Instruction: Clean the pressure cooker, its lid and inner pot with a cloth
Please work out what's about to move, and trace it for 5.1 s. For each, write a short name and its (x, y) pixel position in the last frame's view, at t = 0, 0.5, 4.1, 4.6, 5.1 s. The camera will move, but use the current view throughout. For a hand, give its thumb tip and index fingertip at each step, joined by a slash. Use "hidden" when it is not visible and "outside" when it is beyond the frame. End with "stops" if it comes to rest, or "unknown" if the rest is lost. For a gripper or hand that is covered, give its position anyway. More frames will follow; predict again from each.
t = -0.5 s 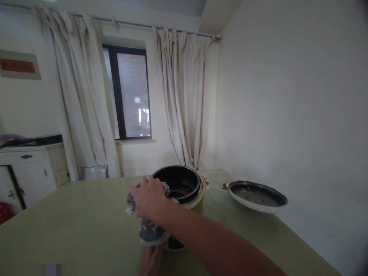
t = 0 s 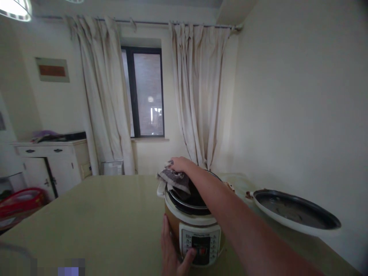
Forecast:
grey and white patterned cloth: (175, 179) (198, 172) (201, 187) stops
round pressure cooker lid: (294, 212) (294, 212) (274, 171) (270, 167) (270, 167)
left hand: (188, 244)/(164, 220) (186, 242)/(164, 219) (190, 194)/(192, 177) stops
right hand: (167, 170)/(170, 164) (195, 163)/(197, 160) (297, 172)/(300, 172) (289, 166)/(292, 166) (290, 162)/(291, 163)

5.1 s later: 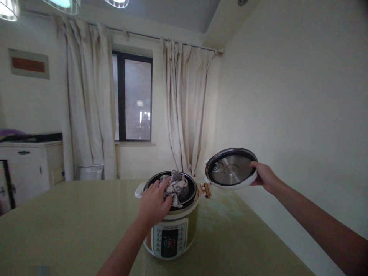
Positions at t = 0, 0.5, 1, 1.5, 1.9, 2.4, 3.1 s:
grey and white patterned cloth: (176, 188) (177, 187) (177, 187) (168, 172) (192, 175) (176, 193) (192, 194)
round pressure cooker lid: (232, 169) (234, 180) (230, 203) (229, 204) (233, 203) stops
left hand: (166, 194)/(169, 179) (166, 194)/(170, 179) (166, 194)/(170, 179) (162, 180)/(162, 171) (185, 188)/(185, 166) (163, 213)/(157, 197) (165, 213)/(158, 198)
right hand: (246, 165)/(248, 166) (249, 181)/(252, 182) (244, 206)/(246, 208) (245, 202)/(246, 211) (213, 194)/(210, 181) (173, 207)/(178, 188) (190, 208)/(194, 201)

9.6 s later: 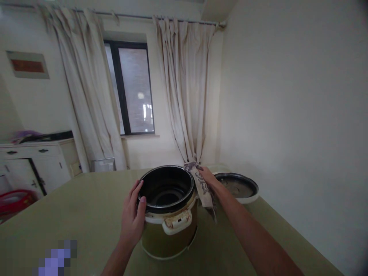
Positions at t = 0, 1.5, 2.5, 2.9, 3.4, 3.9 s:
grey and white patterned cloth: hidden (198, 199) (203, 193) (194, 166) (142, 197) (127, 202)
left hand: (144, 196)/(143, 181) (142, 196)/(147, 196) stops

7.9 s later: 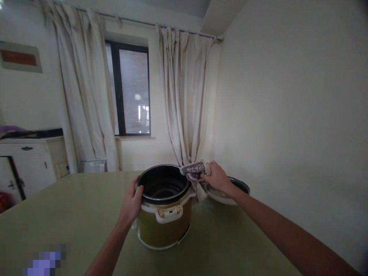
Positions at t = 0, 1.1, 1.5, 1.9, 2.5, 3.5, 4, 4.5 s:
grey and white patterned cloth: (196, 175) (145, 169) (190, 168) (196, 173) (203, 176) (180, 146) (178, 163) (169, 157)
black and gold inner pot: (163, 185) (163, 185) (163, 185) (165, 178) (165, 176) (162, 163) (155, 148) (157, 143)
left hand: (140, 185)/(140, 176) (142, 178)/(140, 171) (143, 177)/(145, 169) (177, 188)/(173, 196) (184, 183)/(175, 188) (156, 156)/(147, 172) (135, 139)/(135, 157) (145, 144)/(144, 163)
right hand: (200, 174)/(202, 171) (150, 169)/(147, 163) (192, 170)/(189, 169) (205, 173)/(199, 167) (210, 176)/(208, 167) (180, 139)/(179, 135) (184, 149)/(170, 155) (160, 176)/(164, 153)

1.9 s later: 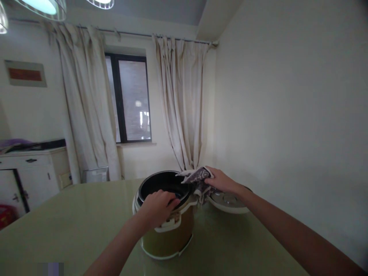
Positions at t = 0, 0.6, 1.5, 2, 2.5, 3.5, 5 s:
grey and white patterned cloth: (197, 181) (204, 184) (178, 155) (178, 171) (166, 168) hidden (211, 161)
black and gold inner pot: (164, 188) (165, 186) (160, 174) (151, 160) (153, 153) (163, 168) (178, 172)
left hand: (177, 199)/(174, 207) (184, 192)/(175, 198) (152, 168)/(144, 184) (130, 152)/(132, 170) (141, 156)/(140, 175) (174, 197)/(165, 203) (158, 185)/(153, 165)
right hand: (206, 180)/(200, 174) (212, 184)/(209, 173) (177, 148)/(177, 143) (183, 157)/(169, 163) (157, 188)/(161, 164) unknown

